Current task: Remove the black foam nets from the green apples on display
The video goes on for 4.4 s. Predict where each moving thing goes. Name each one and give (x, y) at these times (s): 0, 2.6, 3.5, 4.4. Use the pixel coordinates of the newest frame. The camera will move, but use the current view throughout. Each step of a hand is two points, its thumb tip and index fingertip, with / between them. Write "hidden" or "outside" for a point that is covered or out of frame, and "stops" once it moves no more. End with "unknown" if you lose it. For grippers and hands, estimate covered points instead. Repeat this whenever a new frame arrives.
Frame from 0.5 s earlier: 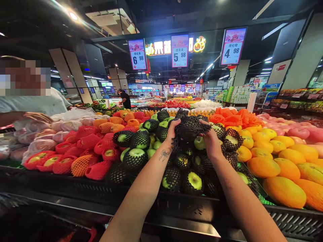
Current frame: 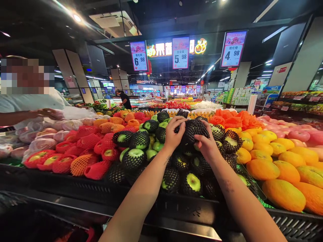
black foam net: (194, 130) (193, 133) (195, 139) (196, 137)
right hand: (195, 136)/(200, 121) (205, 128)/(203, 127) (207, 125)/(203, 131) (207, 126)/(207, 122)

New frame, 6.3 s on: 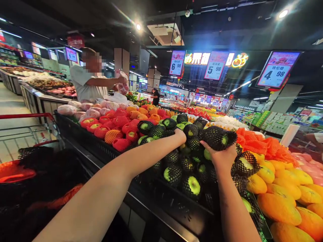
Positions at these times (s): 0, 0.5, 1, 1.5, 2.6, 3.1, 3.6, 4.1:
black foam net: (218, 138) (217, 138) (217, 137) (217, 138) (198, 134) (203, 142) (207, 142) (214, 141)
green apple: (183, 146) (183, 146) (183, 146) (179, 144) hidden (186, 123) (194, 127) (202, 133)
right hand: (201, 141)/(223, 132) (200, 140)/(223, 132) (200, 141)/(224, 132) (199, 141)/(222, 134) (194, 147)/(196, 140) (210, 141)/(212, 140) (220, 146)/(223, 143) (218, 142)/(216, 142)

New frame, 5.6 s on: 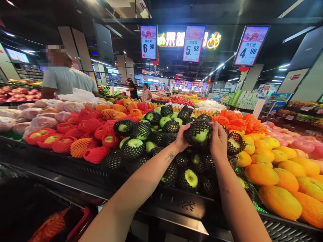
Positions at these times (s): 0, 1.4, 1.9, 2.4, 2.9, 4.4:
black foam net: (199, 133) (200, 131) (210, 125) (198, 126) (195, 126) (182, 118)
green apple: (199, 133) (200, 131) (206, 126) (196, 127) (194, 125) (181, 118)
left hand: (189, 123)/(199, 130) (192, 118)/(195, 122) (199, 123)/(202, 122) (198, 126)/(195, 116) (191, 123)/(190, 116) (184, 125)/(181, 112)
right hand: (214, 123)/(206, 128) (207, 130)/(204, 120) (207, 126)/(217, 120) (210, 124)/(210, 124) (207, 127)/(208, 127) (216, 125)/(218, 124)

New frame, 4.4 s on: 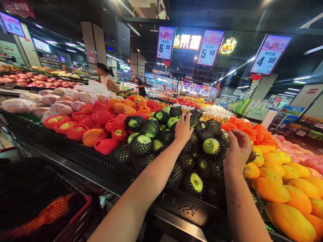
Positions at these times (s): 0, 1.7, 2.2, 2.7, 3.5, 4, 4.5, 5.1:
black foam net: hidden hidden hidden (80, 109) (213, 135) (229, 131) (224, 130) (220, 130)

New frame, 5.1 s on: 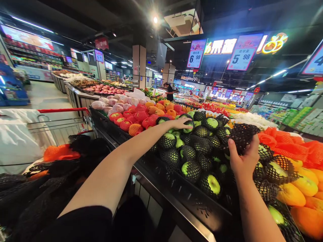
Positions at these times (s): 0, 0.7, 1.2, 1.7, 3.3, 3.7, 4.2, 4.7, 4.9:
black foam net: (243, 136) (240, 138) (239, 138) (240, 138) (235, 137) (213, 148) (226, 154) (228, 148) (231, 156)
green apple in black net: (168, 141) (167, 134) (152, 128) (151, 130) stops
green apple: hidden hidden (164, 137) (167, 138) hidden (208, 123) (223, 138) (226, 143) (230, 153)
left hand: (191, 128)/(191, 121) (171, 139)/(172, 126) (158, 131)/(153, 122) (164, 141)/(169, 135) unknown
right hand: (228, 141)/(249, 130) (226, 140)/(245, 130) (226, 141)/(246, 130) (226, 141)/(246, 130) (223, 141)/(241, 129) (217, 145)/(215, 139) (233, 141)/(232, 141) (241, 137)/(241, 140) (245, 136)/(244, 140)

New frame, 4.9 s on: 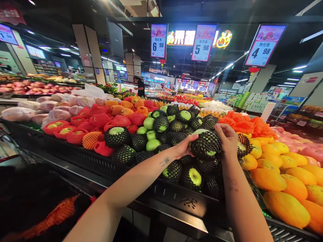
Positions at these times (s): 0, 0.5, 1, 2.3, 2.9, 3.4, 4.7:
black foam net: (206, 145) (202, 147) (197, 135) (204, 130) (206, 130) (201, 132) (205, 115)
green apple: (205, 143) (204, 146) (197, 133) (204, 130) (206, 130) (199, 133) (205, 111)
right hand: (216, 124)/(215, 128) (210, 127)/(211, 132) (195, 139)/(194, 133) (203, 134)/(203, 127) (202, 135)/(206, 127) (195, 135)/(201, 126) (213, 135)/(231, 121)

